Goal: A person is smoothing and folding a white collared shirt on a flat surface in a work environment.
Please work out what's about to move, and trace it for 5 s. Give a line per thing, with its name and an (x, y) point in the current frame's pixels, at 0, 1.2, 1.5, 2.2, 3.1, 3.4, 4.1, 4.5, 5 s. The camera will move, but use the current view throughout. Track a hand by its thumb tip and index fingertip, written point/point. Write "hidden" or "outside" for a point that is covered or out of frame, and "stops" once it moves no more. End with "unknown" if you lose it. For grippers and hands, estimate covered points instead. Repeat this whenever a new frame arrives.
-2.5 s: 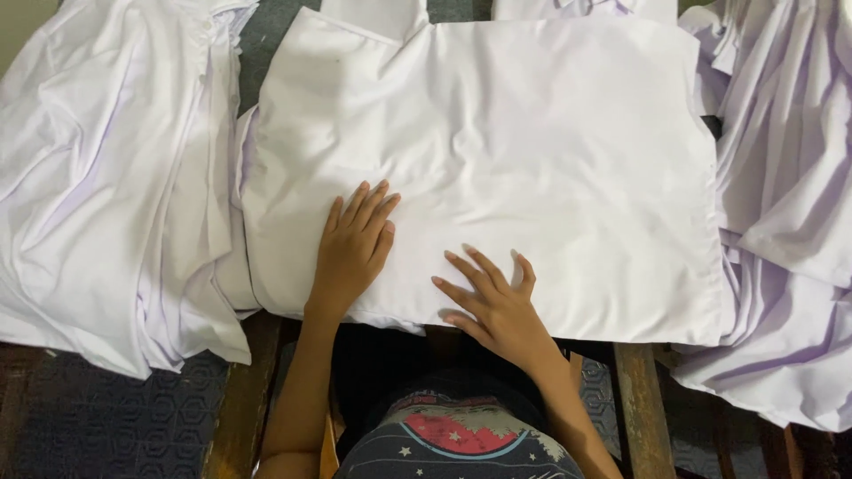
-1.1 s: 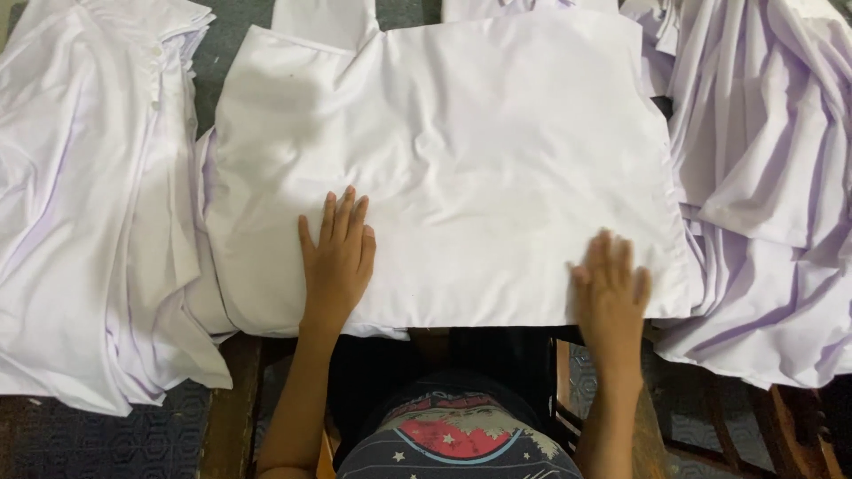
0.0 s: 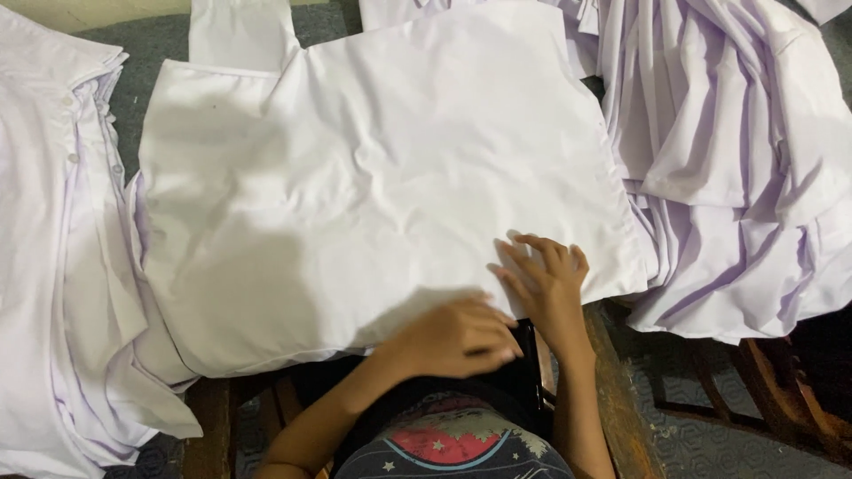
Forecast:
left hand: (507, 353)/(511, 355) (529, 309)/(531, 284) (503, 344)/(510, 347) (432, 252)/(440, 221) stops
right hand: (499, 271)/(499, 242) (552, 289)/(548, 291) (551, 257)/(545, 252) (497, 286)/(497, 279) (555, 322)/(550, 349) (552, 319)/(538, 336) (581, 305)/(543, 330) (542, 312)/(517, 298) (527, 316)/(516, 338)

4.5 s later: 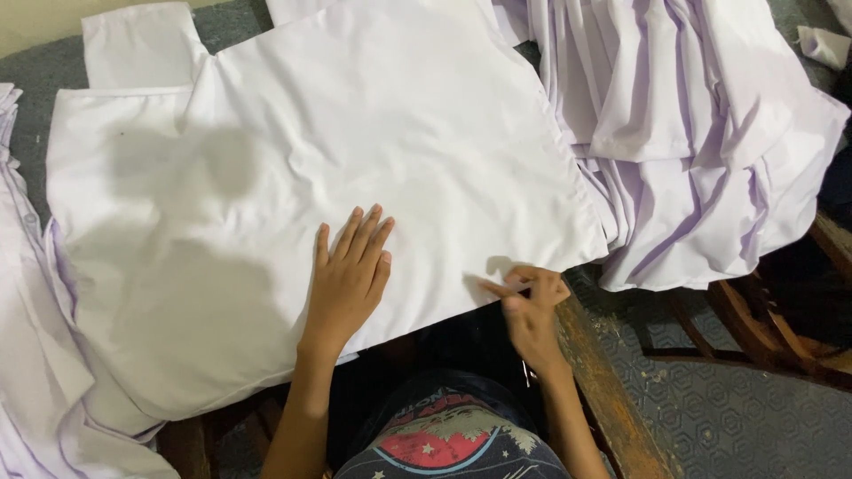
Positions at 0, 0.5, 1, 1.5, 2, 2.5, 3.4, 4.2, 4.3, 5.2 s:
left hand: (388, 255)/(393, 222) (390, 255)/(395, 221) (393, 257)/(396, 224) (393, 259)/(396, 225) (394, 261)/(397, 228) (393, 259)/(397, 226) (483, 253)/(483, 215) stops
right hand: (510, 295)/(485, 285) (495, 303)/(490, 325) (494, 258)/(494, 222) (487, 223)/(488, 185) (519, 167)/(529, 138) (478, 176)/(482, 141) (526, 125)/(543, 96) (544, 159)/(559, 136) (533, 153)/(546, 130) (476, 179)/(484, 147)

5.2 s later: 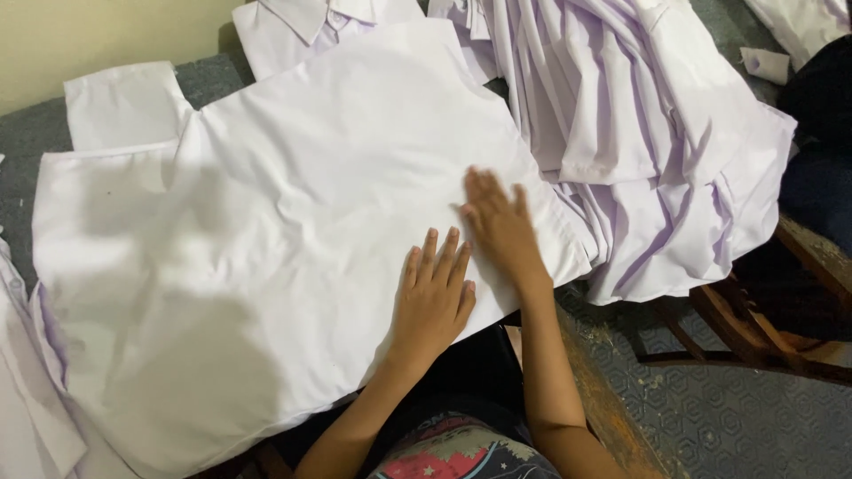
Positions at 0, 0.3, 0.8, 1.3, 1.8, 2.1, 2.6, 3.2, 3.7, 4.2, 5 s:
left hand: (472, 282)/(467, 248) (469, 285)/(466, 252) (387, 333)/(397, 301) (198, 372)/(174, 340) (254, 321)/(233, 290) (252, 322)/(233, 291) (254, 329)/(235, 298) (217, 383)/(186, 350) (192, 401)/(165, 369) (189, 404)/(165, 369) (221, 226)/(197, 191)
right hand: (461, 210)/(465, 178) (451, 228)/(456, 196) (463, 237)/(453, 208) (343, 308)/(326, 272) (317, 326)/(304, 282) (347, 383)/(316, 300) (373, 409)/(309, 318) (308, 391)/(298, 377) (268, 446)/(221, 406) (347, 357)/(324, 344) (271, 235)/(249, 198)

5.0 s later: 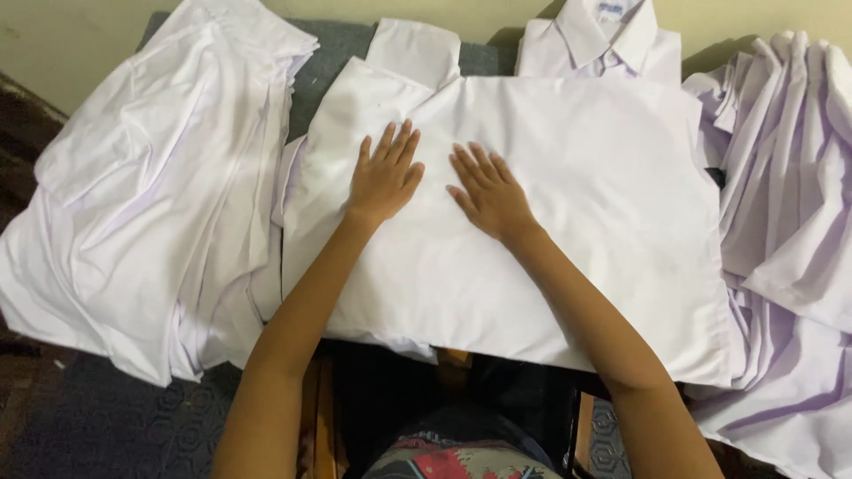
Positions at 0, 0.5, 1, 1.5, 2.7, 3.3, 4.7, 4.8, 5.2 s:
left hand: (420, 165)/(418, 131) (380, 128)/(363, 99) (474, 151)/(477, 111) (598, 128)/(628, 92) (566, 133)/(569, 94) (504, 133)/(505, 96) (411, 128)/(391, 92) stops
right hand: (451, 191)/(450, 156) (588, 122)/(599, 93) (717, 100)/(709, 116) (714, 78)/(722, 90) (632, 122)/(639, 96) (587, 133)/(591, 97) (462, 35)/(478, 22) (460, 31)/(473, 15) (422, 7)/outside

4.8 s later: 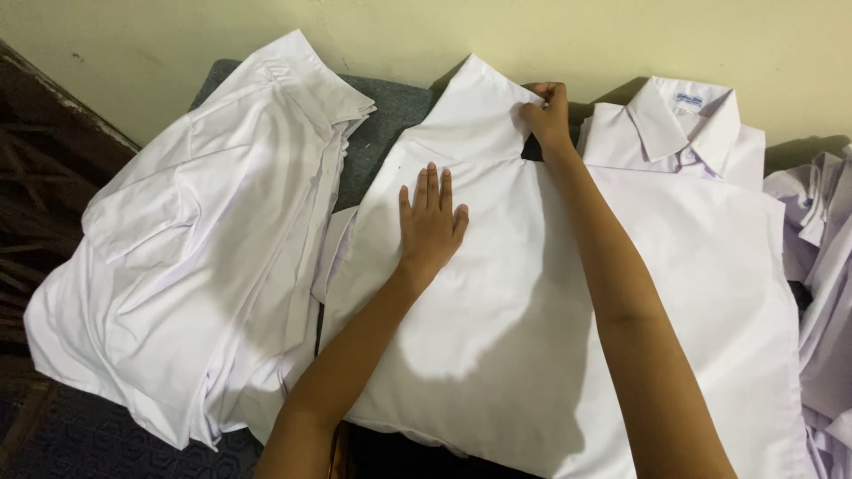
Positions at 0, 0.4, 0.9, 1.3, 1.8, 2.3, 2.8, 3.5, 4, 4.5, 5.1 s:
left hand: (463, 207)/(447, 170) (465, 207)/(448, 171) (441, 201)/(405, 170) (436, 205)/(390, 178) (444, 215)/(408, 195) (444, 214)/(411, 192) (443, 197)/(418, 169) (443, 195)/(418, 162) (444, 196)/(419, 163) (442, 195)/(424, 162) (436, 194)/(435, 164)
right hand: (521, 105)/(537, 91) (487, 83)/(505, 72) (420, 160)/(418, 142) (416, 163)/(409, 143) (394, 186)/(385, 173) (384, 166)/(387, 162) (398, 130)/(380, 119) (454, 107)/(450, 88) (466, 147)/(460, 126) (450, 214)/(445, 181) (643, 218)/(646, 185)

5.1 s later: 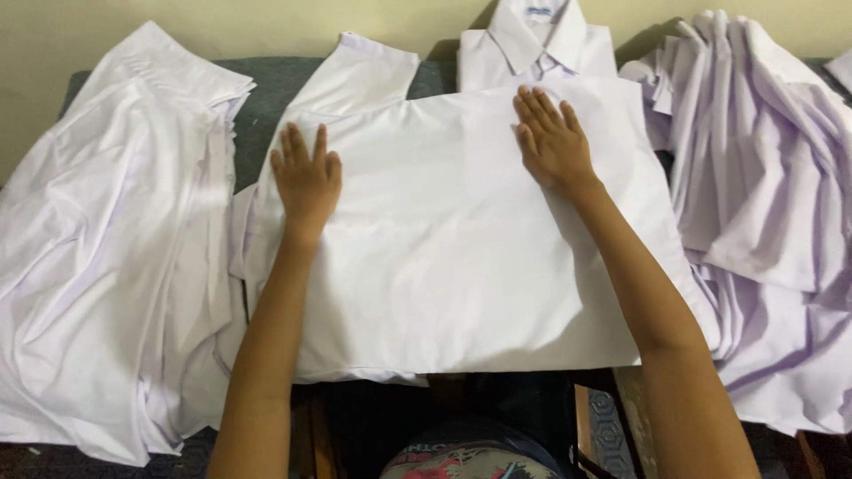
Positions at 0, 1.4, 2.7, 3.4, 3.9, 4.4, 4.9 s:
white collared shirt: (463, 233) (463, 233) (463, 233) (463, 233) (463, 233) (481, 236) (493, 201)
left hand: (333, 155)/(323, 126) (436, 257)/(423, 220) (548, 410)/(565, 394) (291, 330)/(295, 298) (255, 369)/(285, 327) (275, 384)/(289, 326) (273, 274)/(270, 297)
right hand: (520, 127)/(517, 98) (589, 276)/(584, 242) (576, 260)/(571, 225) (415, 379)/(396, 326) (423, 376)/(372, 365) (399, 355)/(370, 316) (406, 253)/(409, 262)

